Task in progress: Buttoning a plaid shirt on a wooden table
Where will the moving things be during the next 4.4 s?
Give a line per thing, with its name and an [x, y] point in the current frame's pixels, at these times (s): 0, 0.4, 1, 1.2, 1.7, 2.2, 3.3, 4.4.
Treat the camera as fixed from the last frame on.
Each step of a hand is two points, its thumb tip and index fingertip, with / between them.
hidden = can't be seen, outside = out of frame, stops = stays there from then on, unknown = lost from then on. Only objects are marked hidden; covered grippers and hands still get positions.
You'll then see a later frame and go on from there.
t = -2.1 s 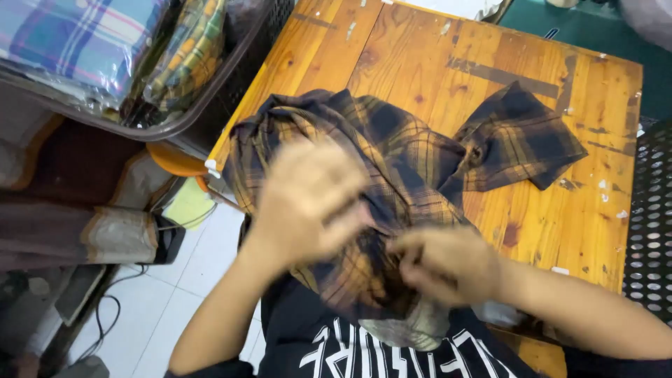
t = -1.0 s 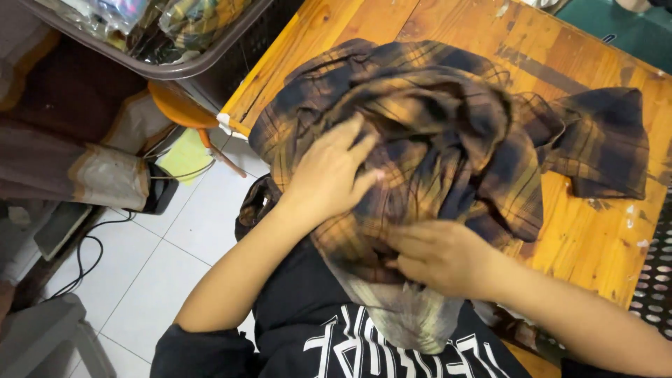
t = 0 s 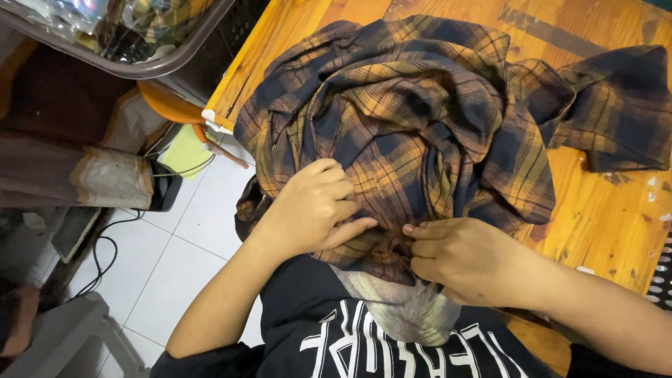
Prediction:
left hand: [378, 221]/[350, 215] [369, 204]/[368, 167] [380, 185]/[382, 168] [391, 172]/[386, 164] [385, 150]/[381, 149] [391, 160]/[385, 161] [387, 158]/[382, 156] [380, 144]/[380, 148]
right hand: [438, 277]/[429, 274] [438, 269]/[430, 270] [432, 273]/[430, 272] [430, 274]/[426, 270] [428, 273]/[431, 269] [431, 271]/[428, 268] [409, 287]/[433, 261] [399, 167]/[405, 161]

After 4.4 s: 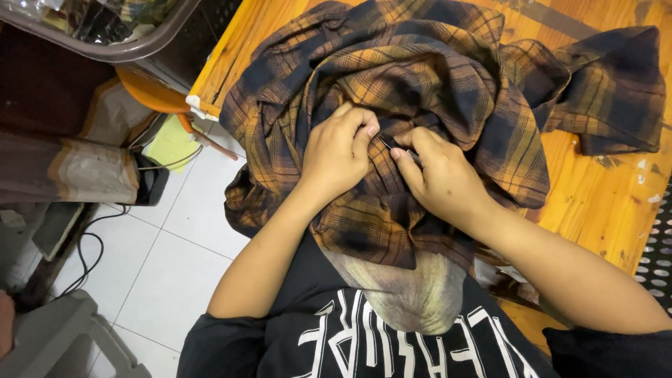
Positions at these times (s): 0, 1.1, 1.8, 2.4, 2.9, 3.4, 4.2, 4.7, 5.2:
orange and navy plaid shirt: [394, 121] [391, 130] [401, 129] [398, 131] [390, 132] [397, 142] stops
small black thread snips: [393, 146] [410, 188] [406, 186] [409, 179] [401, 219] [420, 237] [420, 230] [420, 230] [415, 208]
left hand: [374, 127]/[374, 131] [329, 105]/[341, 109] [334, 224]/[337, 168] [366, 213]/[354, 215] [345, 112]/[333, 94] [345, 111]/[334, 100] [344, 156]/[340, 142] [346, 143]/[342, 145] [340, 138]/[336, 144]
right hand: [394, 150]/[400, 145] [395, 192]/[390, 164] [395, 190]/[425, 186] [394, 186]/[417, 181] [412, 223]/[405, 209] [428, 241]/[431, 233] [426, 239]/[419, 227] [429, 240]/[427, 229] [406, 225]/[417, 216]

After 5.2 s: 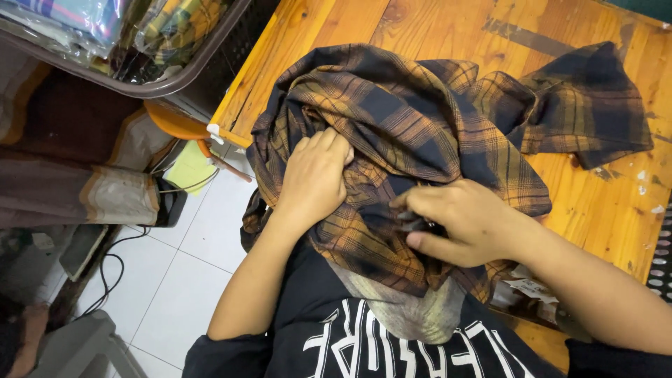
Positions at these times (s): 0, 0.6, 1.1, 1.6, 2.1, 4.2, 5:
orange and navy plaid shirt: [397, 163] [389, 170] [387, 177] [381, 167] [382, 168] [397, 172] [392, 177]
small black thread snips: [414, 220] [390, 150] [400, 166] [369, 178] [368, 179] hidden [408, 155]
left hand: [344, 159]/[341, 165] [346, 162]/[344, 159] [353, 173]/[355, 184] [354, 168]/[358, 180] [356, 168]/[358, 182] [380, 180]/[367, 179] [365, 177]/[367, 181]
right hand: [405, 236]/[416, 228] [378, 161]/[378, 154] [379, 173]/[399, 163] [379, 168]/[396, 173] [377, 164]/[394, 171] [671, 54]/[638, 69] [377, 161]/[407, 166]

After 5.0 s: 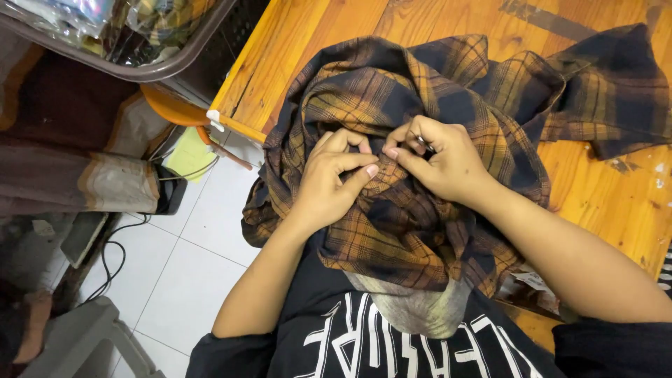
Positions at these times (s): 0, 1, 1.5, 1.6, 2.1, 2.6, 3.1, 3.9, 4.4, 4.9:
orange and navy plaid shirt: [404, 168] [384, 135] [386, 120] [380, 122] [379, 123] [375, 132] [384, 129] [379, 150] [434, 163] [461, 75]
small black thread snips: [422, 145] [453, 182] [446, 170] [438, 176] [431, 177] [423, 178] [419, 142] hidden hidden hidden
left hand: [375, 167]/[378, 171] [346, 233]/[342, 247] unknown
right hand: [389, 151]/[421, 156] [422, 176]/[443, 195] [424, 153]/[438, 177] [416, 162]/[434, 178] [410, 162]/[433, 177] [404, 161]/[425, 177] [404, 154]/[429, 129] [446, 211]/[465, 162] [543, 251]/[573, 251] outside

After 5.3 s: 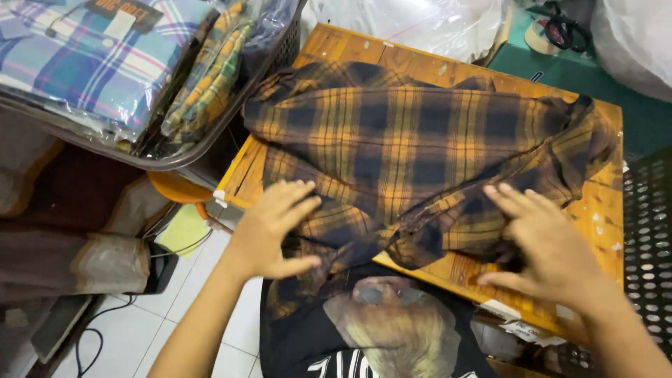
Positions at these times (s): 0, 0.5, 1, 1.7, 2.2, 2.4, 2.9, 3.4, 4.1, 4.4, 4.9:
orange and navy plaid shirt: [415, 163] [421, 204] [434, 187] [409, 199] [409, 192] [415, 186] [408, 186] [418, 192] [421, 190] [419, 206] [420, 210]
small black thread snips: hidden hidden hidden [449, 222] [448, 221] [453, 215] [469, 196] [395, 258] [452, 241] [478, 234] [480, 228]
left hand: [321, 261]/[320, 200] [272, 279]/[290, 280] [297, 68]/[297, 70] [282, 240]/[274, 259] [303, 51]/[280, 11] [361, 184]/[354, 186] [399, 240]/[409, 223] [423, 243]/[412, 250] [418, 226]/[412, 233] [419, 252]/[414, 260] [429, 274]/[415, 278]
right hand: [478, 291]/[511, 247] [612, 297]/[641, 302] [622, 148]/[635, 125] [421, 242]/[448, 224] [415, 239]/[463, 231] [397, 231]/[423, 219] [430, 207]/[454, 212] [416, 243]/[413, 239] [426, 215]/[460, 216] [452, 211]/[466, 237] [455, 222]/[470, 239]

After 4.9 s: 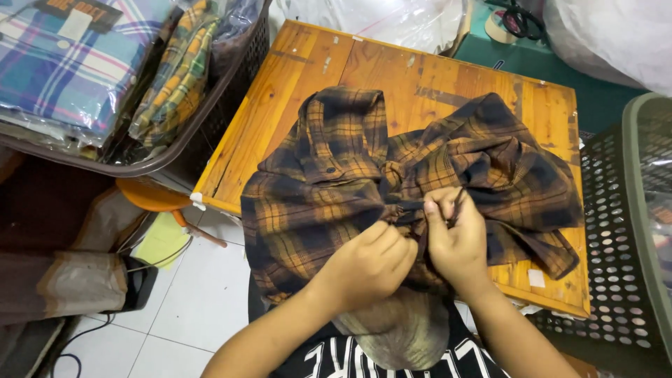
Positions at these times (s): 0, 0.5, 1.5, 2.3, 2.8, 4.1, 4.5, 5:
orange and navy plaid shirt: [399, 194] [402, 200] [399, 206] [402, 211] [397, 208] [405, 208] stops
small black thread snips: [457, 207] [474, 193] [437, 277] [478, 293] [458, 273] [468, 254] [481, 240] [473, 230]
left hand: [412, 253]/[399, 259] [379, 319]/[388, 276] [371, 194]/[381, 213] [367, 201]/[377, 215] [398, 257]/[368, 202] [382, 244]/[382, 231] [363, 237]/[369, 227] [399, 250]/[390, 240]
right hand: [433, 203]/[448, 218] [453, 201]/[455, 212] [387, 278]/[433, 276] [414, 262]/[457, 289] [412, 252]/[450, 280] [429, 240]/[461, 262] [447, 221]/[466, 247] [422, 218]/[451, 241]

